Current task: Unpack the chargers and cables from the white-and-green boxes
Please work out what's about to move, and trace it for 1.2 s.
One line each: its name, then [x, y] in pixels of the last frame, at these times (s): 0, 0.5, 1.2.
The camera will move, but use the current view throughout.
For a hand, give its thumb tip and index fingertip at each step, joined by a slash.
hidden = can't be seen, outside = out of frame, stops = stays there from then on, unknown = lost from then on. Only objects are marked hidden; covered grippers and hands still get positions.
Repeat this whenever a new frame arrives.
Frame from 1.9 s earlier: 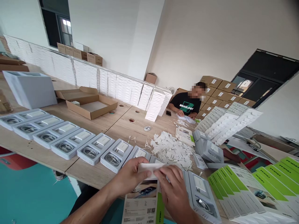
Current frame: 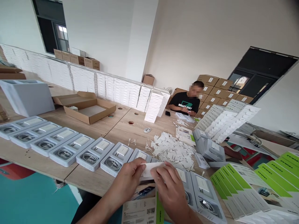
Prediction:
left hand: [145, 165]/[148, 172] [145, 167]/[148, 175] [149, 188]/[150, 182]
right hand: [159, 178]/[151, 172] [159, 180]/[151, 174] [159, 183]/[158, 170]

